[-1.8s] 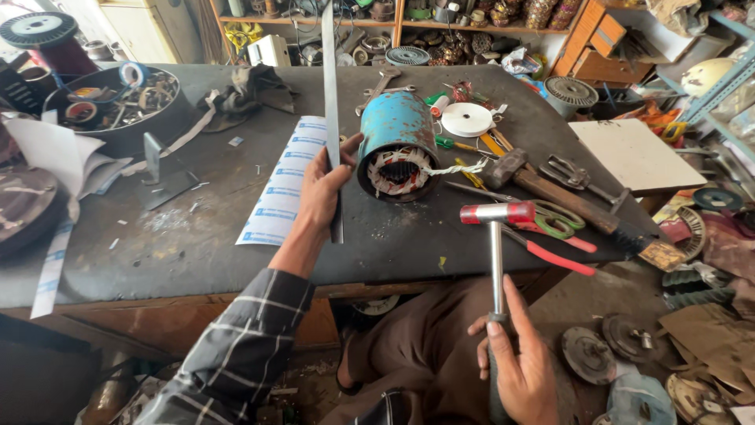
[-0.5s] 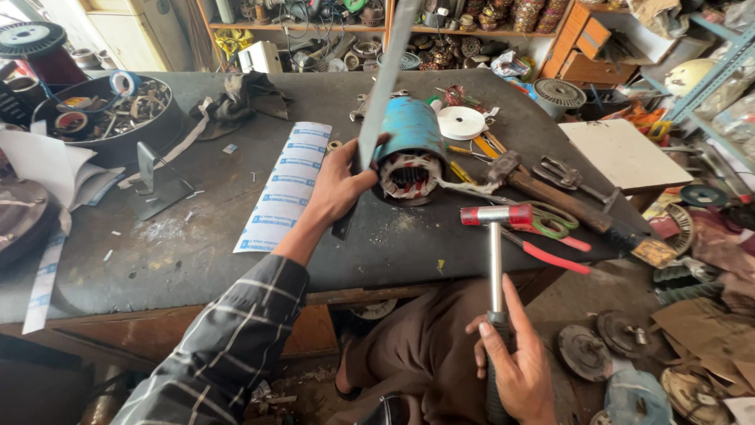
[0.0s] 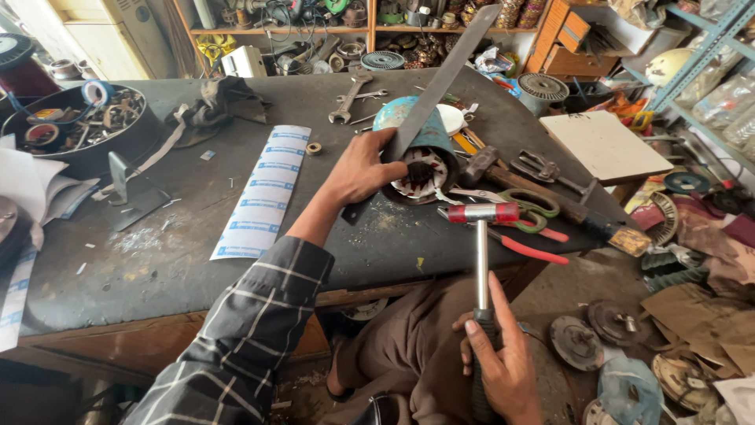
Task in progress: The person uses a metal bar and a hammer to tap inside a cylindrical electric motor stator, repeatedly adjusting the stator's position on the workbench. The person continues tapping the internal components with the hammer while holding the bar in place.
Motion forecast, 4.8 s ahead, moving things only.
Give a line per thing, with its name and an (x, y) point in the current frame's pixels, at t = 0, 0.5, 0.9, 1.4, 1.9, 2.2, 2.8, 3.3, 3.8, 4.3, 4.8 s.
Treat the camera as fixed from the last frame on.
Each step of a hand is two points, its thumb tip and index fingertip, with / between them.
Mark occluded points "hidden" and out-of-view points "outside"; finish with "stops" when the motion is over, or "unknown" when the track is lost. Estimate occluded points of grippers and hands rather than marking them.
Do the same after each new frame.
flat metal bar: (419, 114) (368, 112) (356, 131) (396, 361) (419, 269) (416, 244) (412, 232) (412, 227) (413, 232) (410, 253) (401, 260)
red-tipped mallet with steel shaft: (483, 281) (483, 284) (490, 291) (533, 324) (581, 357) (572, 336) (492, 283) (477, 248) (490, 227) (454, 260) (472, 274)
blue cylindrical motor stator: (415, 145) (402, 148) stops
left hand: (402, 167)/(402, 143) (361, 173)/(379, 149) (375, 189)/(374, 160) (412, 403)/(409, 384) (444, 294)/(439, 283) (439, 258)/(434, 253) (435, 242)/(430, 244) (434, 231)/(431, 235) (436, 240)/(432, 238) (429, 263)/(428, 256) (421, 276)/(421, 270)
right hand: (471, 323)/(491, 276) (472, 326)/(492, 277) (477, 334)/(499, 283) (518, 369)/(540, 314) (561, 405)/(588, 342) (555, 384)/(579, 323) (484, 284)/(503, 254) (479, 283)/(485, 231) (485, 261)/(498, 205) (458, 292)/(461, 235) (470, 304)/(480, 246)

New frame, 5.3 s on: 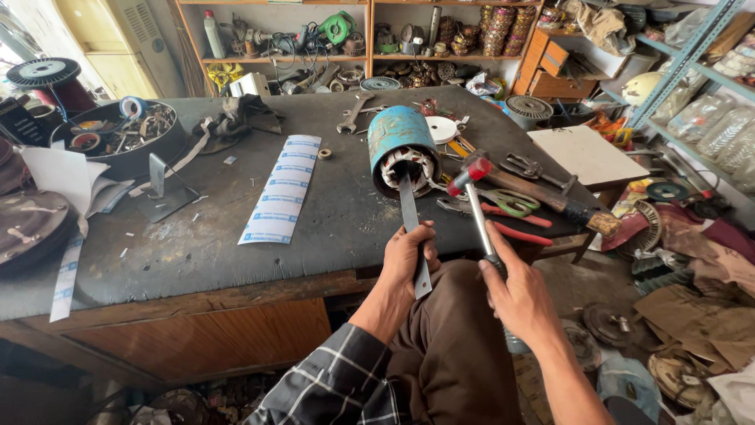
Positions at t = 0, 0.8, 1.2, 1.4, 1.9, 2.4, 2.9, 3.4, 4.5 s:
flat metal bar: (410, 220) (421, 207) (423, 204) (415, 203) (411, 207) (410, 220) (407, 226) (415, 240) (413, 212)
red-tipped mallet with steel shaft: (485, 236) (488, 238) (463, 221) (470, 214) (463, 213) (439, 222) (454, 216) (478, 219) (477, 228)
left hand: (431, 228)/(428, 223) (443, 212)/(437, 213) (441, 209)/(438, 213) (433, 210)/(431, 212) (430, 210)/(429, 210) (429, 214)/(428, 219) (427, 232)/(423, 234) (433, 254)/(438, 250) (434, 217)/(435, 215)
right hand: (480, 264)/(488, 220) (484, 267)/(492, 222) (459, 235)/(464, 188) (470, 241)/(475, 200) (463, 235)/(464, 190) (449, 249)/(446, 207) (459, 241)/(456, 199) (476, 244)/(479, 199) (474, 254)/(477, 209)

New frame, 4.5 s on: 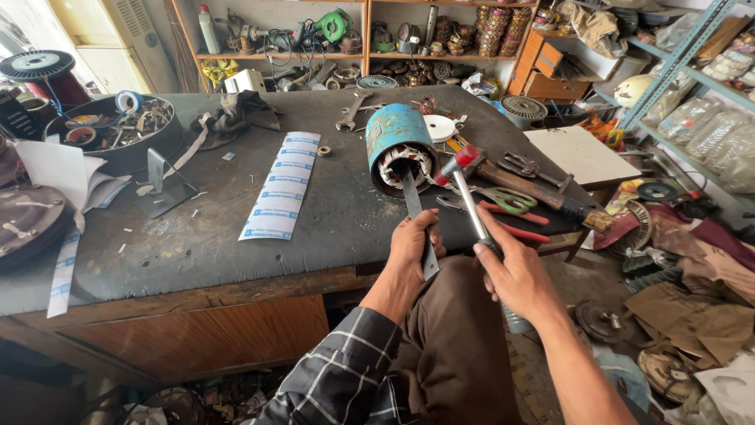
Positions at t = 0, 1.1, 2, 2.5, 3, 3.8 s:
flat metal bar: (414, 209) (413, 208) (428, 241) (424, 218) (419, 207) (418, 206)
red-tipped mallet with steel shaft: (479, 224) (465, 204) (486, 235) (500, 235) (488, 226) (474, 212)
left hand: (435, 213)/(435, 212) (432, 212)/(433, 210) (451, 258)/(450, 250) (449, 223)/(445, 218) (440, 212)/(438, 213) (438, 210)/(438, 209)
right hand: (476, 250)/(479, 206) (471, 232)/(469, 188) (490, 261)/(494, 219) (499, 259)/(503, 215) (488, 250)/(490, 204) (475, 239)/(475, 193)

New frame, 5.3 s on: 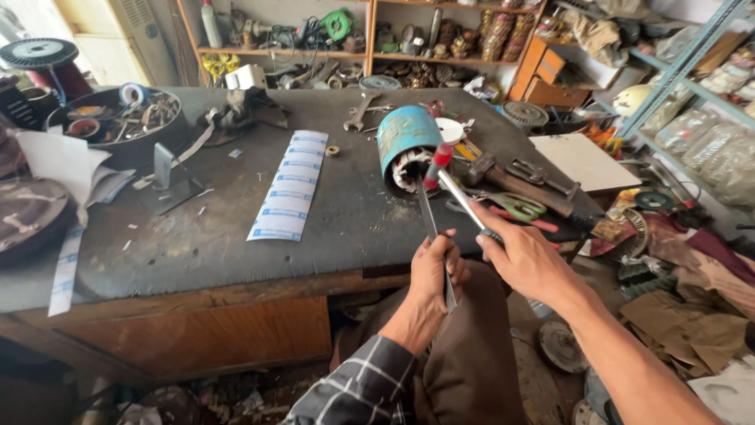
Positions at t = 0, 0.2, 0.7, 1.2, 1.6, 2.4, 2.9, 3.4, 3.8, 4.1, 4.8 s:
flat metal bar: (431, 230) (434, 230) (444, 250) (438, 239) (436, 242) (437, 240) (440, 250) (445, 233) (437, 219) (440, 217) (438, 223)
red-tipped mallet with steel shaft: (472, 215) (470, 214) (508, 247) (505, 242) (482, 230) (490, 227) (499, 221) (513, 243) (508, 238) (500, 222) (465, 222)
left hand: (451, 236)/(453, 230) (453, 243)/(454, 236) (469, 272)/(466, 261) (462, 253)/(459, 245) (459, 255)/(459, 246) (460, 254)/(459, 245) (464, 265)/(463, 254) (471, 245)/(465, 239) (462, 224)/(457, 226) stops
right hand: (478, 242)/(472, 202) (477, 238)/(471, 192) (509, 275)/(513, 229) (508, 267)/(509, 221) (489, 258)/(484, 212) (495, 253)/(494, 204) (504, 251)/(505, 203) (513, 268)/(519, 224) (506, 264)/(510, 219) (499, 249)/(503, 203) (466, 236)/(461, 195)

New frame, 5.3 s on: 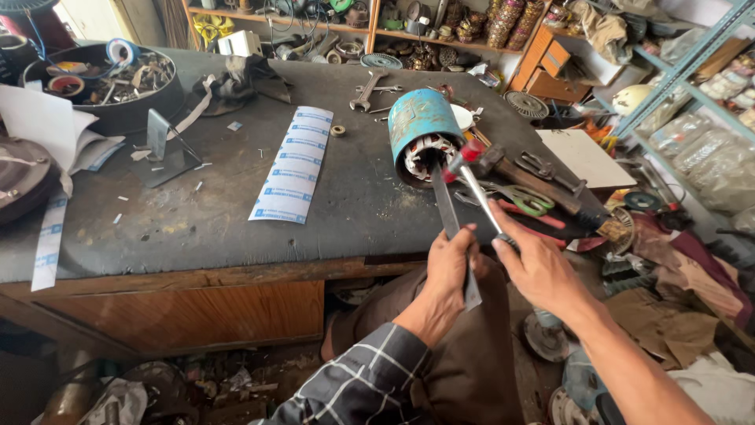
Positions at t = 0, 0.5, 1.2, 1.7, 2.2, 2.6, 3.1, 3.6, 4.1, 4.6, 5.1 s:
flat metal bar: (451, 224) (447, 235) (451, 224) (449, 221) (448, 259) (442, 237) (441, 226) (445, 227) (453, 226) (456, 232) (466, 250)
red-tipped mallet with steel shaft: (491, 218) (493, 220) (523, 228) (515, 202) (526, 238) (526, 251) (527, 251) (524, 242) (517, 207) (512, 220) (523, 213)
left hand: (472, 234)/(471, 228) (470, 250)/(470, 241) (473, 241)/(472, 231) (473, 236)/(471, 227) (468, 281)/(468, 273) (466, 256)/(463, 251) (465, 239)/(460, 235) (469, 238)/(465, 234) (477, 228)/(472, 226) (478, 235)/(475, 231) (493, 270)/(486, 266)
right hand: (489, 233)/(488, 189) (500, 248)/(497, 203) (525, 255)/(527, 203) (514, 232)/(521, 187) (525, 265)/(528, 216) (523, 277)/(530, 233) (520, 278)/(530, 236) (519, 267)/(528, 226) (519, 236)/(524, 189) (513, 243)/(512, 197) (519, 249)/(510, 224)

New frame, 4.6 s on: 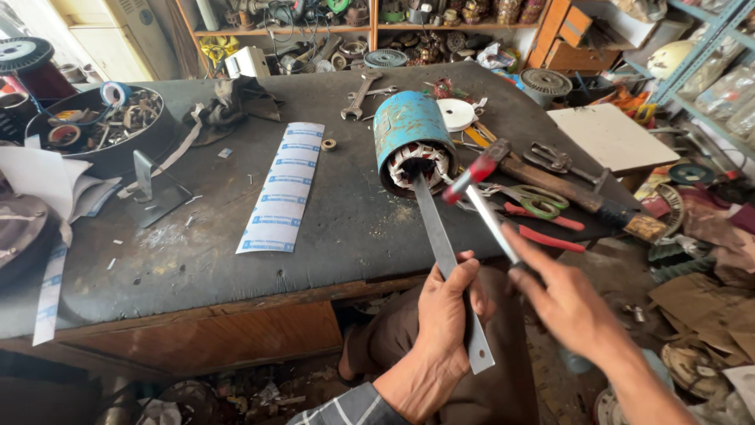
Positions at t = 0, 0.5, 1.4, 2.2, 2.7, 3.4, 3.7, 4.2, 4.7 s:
flat metal bar: (445, 259) (456, 280) (494, 307) (496, 304) (499, 306) (504, 312) (503, 310) (501, 312) (491, 315)
red-tipped mallet with steel shaft: (505, 244) (520, 233) (526, 286) (526, 286) (528, 289) (536, 293) (533, 293) (535, 294) (525, 296)
blue cylindrical motor stator: (414, 141) (414, 141) (414, 140) (375, 133) (378, 141) (371, 160) (359, 167) (353, 163) (363, 162)
left hand: (469, 261)/(467, 256) (487, 303)/(481, 296) (458, 137)/(434, 116) (411, 104)/(386, 68) (408, 174)/(436, 96) (394, 198)/(419, 126) (351, 218)/(380, 142) (327, 206)/(346, 135) (342, 201)/(361, 127)
right hand: (507, 270)/(504, 218) (517, 276)/(506, 245) (488, 331)/(492, 345) (489, 334)/(496, 344) (492, 336)/(502, 349) (495, 335)/(503, 348) (495, 336)/(503, 344) (495, 337)/(502, 340) (486, 337)/(493, 341)

